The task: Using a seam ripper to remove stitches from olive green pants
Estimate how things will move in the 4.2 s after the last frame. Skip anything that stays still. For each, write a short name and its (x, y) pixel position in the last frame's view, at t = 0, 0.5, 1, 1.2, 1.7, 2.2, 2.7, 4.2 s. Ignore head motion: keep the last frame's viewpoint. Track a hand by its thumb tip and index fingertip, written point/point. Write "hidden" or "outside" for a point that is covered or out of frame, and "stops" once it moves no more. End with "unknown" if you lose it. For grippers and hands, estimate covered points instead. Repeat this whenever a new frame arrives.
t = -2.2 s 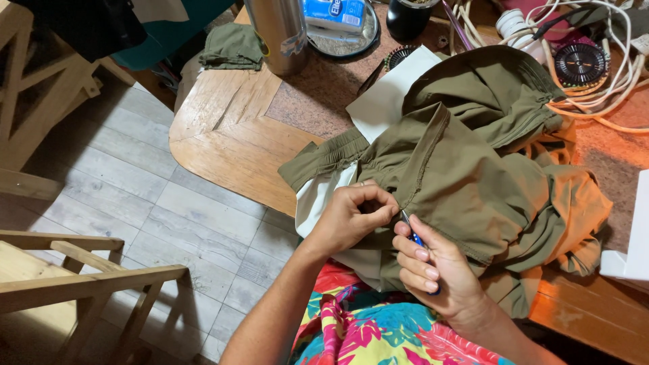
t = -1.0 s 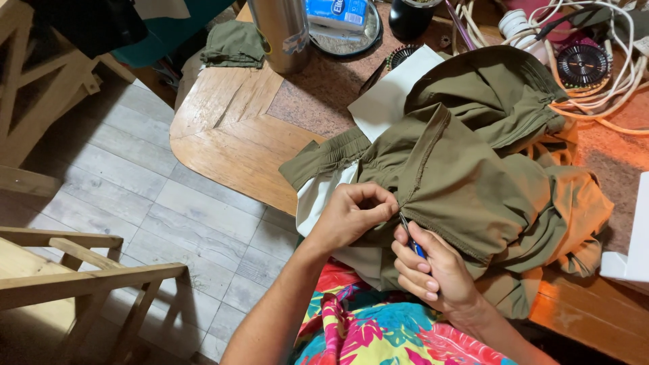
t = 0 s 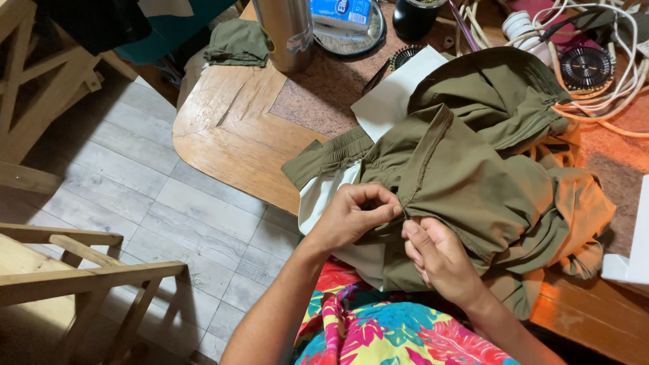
blue-handled seam ripper (thread snips): (411, 224) (417, 232) (424, 241) (427, 245) (446, 226) (446, 247) (438, 243) (478, 177)
left hand: (400, 209)/(396, 214) (400, 209)/(396, 215) (398, 217)/(399, 216) (396, 207)/(394, 212) (386, 207)/(385, 209) (401, 216)/(392, 198) (392, 188)/(385, 188) (417, 176)/(424, 142)
right hand: (409, 224)/(405, 240) (407, 223)/(425, 246) (409, 216)/(421, 251) (402, 248)/(417, 245) (444, 225)/(442, 206) (427, 241)/(432, 233) (432, 243)/(422, 223) (447, 168)/(454, 131)

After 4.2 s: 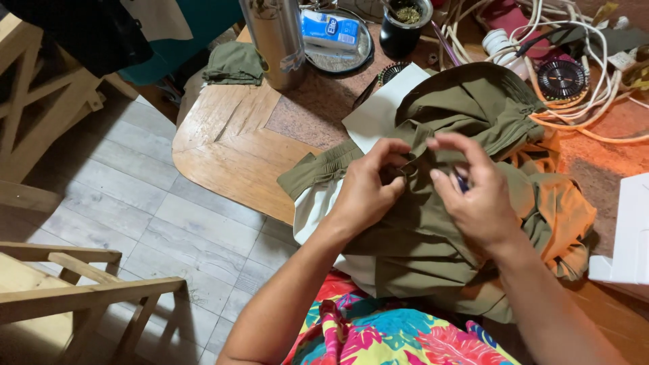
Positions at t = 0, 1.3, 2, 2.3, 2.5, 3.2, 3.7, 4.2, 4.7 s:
blue-handled seam ripper (thread snips): (460, 181) (458, 150) (451, 152) stops
left hand: (404, 183)/(410, 150) (370, 157)/(372, 157) (378, 189)/(373, 174) (363, 185)/(369, 178) (339, 183)/(349, 178) (376, 227)/(376, 222) (352, 232)/(350, 228) (381, 235)/(376, 228) (403, 207)/(395, 196)
right hand: (432, 174)/(436, 140) (442, 131)/(443, 131) (435, 134)/(437, 132) stops

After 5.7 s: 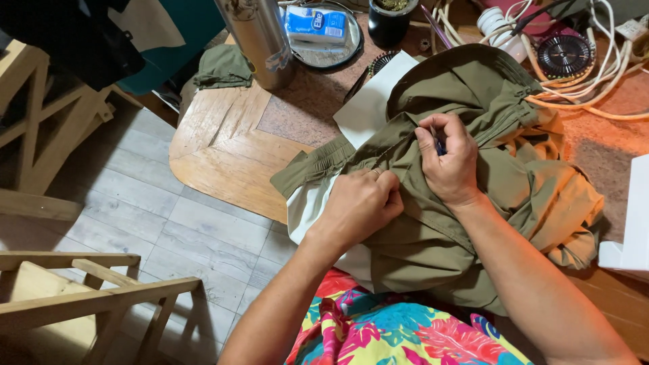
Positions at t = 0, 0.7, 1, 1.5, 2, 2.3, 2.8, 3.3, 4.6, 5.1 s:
left hand: (393, 196)/(387, 191) (401, 191)/(392, 185) (383, 184)/(377, 180) (398, 186)/(391, 184) (398, 188)/(391, 184) (406, 185)/(397, 177) (360, 190)/(354, 187) (234, 236)/(228, 240) (351, 237)/(350, 237) (308, 250)/(305, 251)

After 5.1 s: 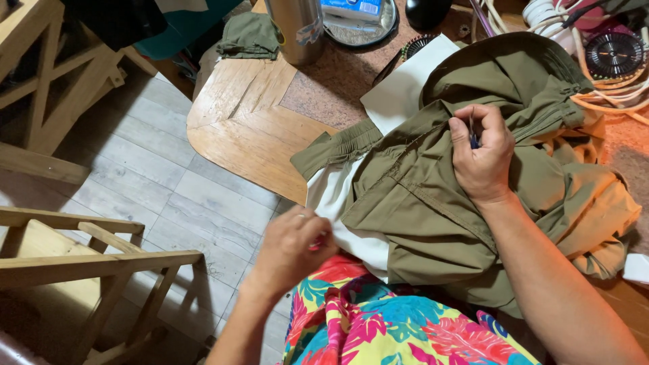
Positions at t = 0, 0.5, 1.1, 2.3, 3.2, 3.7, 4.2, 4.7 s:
left hand: (328, 234)/(325, 234) (210, 233)/(215, 233) (326, 193)/(333, 183) (326, 195)/(326, 189) (239, 220)/(217, 195) (407, 172)/(394, 151) (385, 138)/(390, 137) (406, 172)/(403, 164)

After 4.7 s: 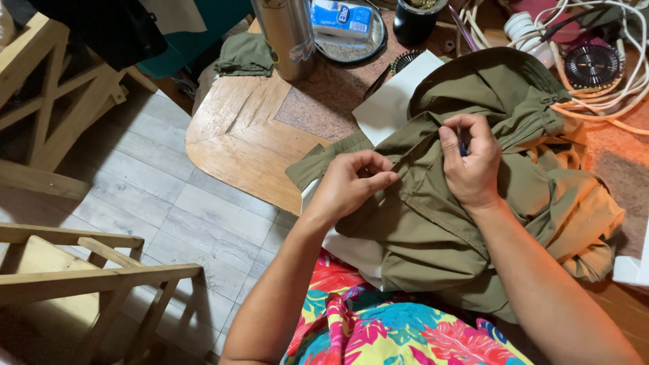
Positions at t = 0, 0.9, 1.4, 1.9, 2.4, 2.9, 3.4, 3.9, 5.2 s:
blue-handled seam ripper (thread snips): (462, 145) (511, 184) (522, 206) (508, 196) (508, 199) (510, 203) (512, 201) (500, 201) (495, 201)
left hand: (396, 181)/(393, 173) (399, 245)/(401, 249) (405, 254)/(411, 254) (416, 255)/(408, 256) (453, 221)/(445, 216) (465, 193)/(459, 189) (454, 191)/(450, 191) (423, 212)/(421, 212) (411, 224)/(410, 222)
right hand: (446, 124)/(449, 121) (521, 191)/(492, 174) (489, 202)/(494, 213) (490, 177)/(498, 196) (477, 182)/(497, 214) (483, 185)/(497, 208) (484, 185)/(496, 206) (457, 197)/(471, 209) (463, 203)/(468, 209)

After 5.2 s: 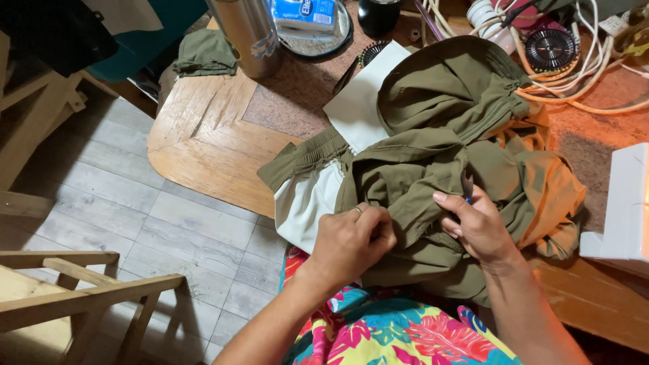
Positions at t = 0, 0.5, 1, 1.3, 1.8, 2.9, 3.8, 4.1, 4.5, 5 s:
left hand: (386, 222)/(385, 221) (399, 210)/(395, 206) (389, 214)/(386, 214) (390, 221)/(387, 218) (398, 214)/(394, 211) (403, 209)/(400, 206) (374, 217)/(372, 217) (370, 223)/(370, 222) (298, 262)/(296, 259) (223, 275)/(224, 273)

